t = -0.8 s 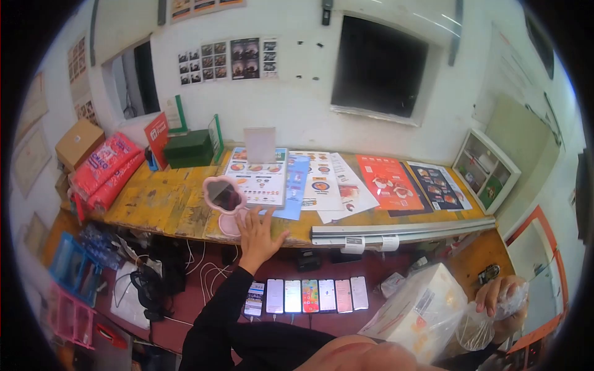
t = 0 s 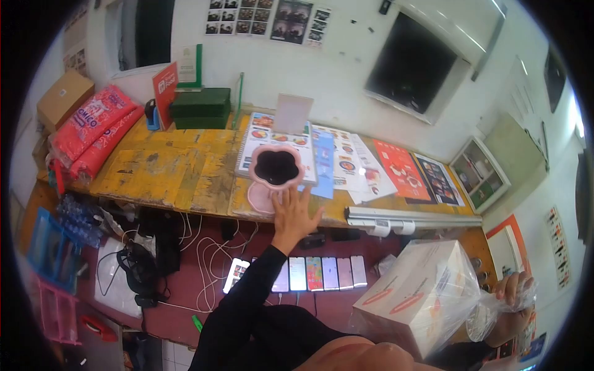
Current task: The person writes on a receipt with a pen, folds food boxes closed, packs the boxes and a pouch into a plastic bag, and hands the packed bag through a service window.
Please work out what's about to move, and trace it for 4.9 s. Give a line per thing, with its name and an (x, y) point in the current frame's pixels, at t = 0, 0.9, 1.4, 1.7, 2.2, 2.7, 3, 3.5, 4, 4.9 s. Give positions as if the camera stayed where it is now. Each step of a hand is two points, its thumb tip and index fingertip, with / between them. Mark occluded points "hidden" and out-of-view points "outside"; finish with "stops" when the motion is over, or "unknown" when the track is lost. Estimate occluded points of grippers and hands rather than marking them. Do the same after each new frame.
clear plastic bag packed with food boxes and a pouch: (427, 297) outside hidden hidden hidden hidden hidden hidden (425, 183) (392, 156)
left hand: (321, 208)/(308, 187) (329, 216)/(313, 193) (335, 237)/(330, 209) outside/(364, 368) outside outside outside (254, 370)/outside (232, 349)/(229, 353) (233, 348)/(229, 353)

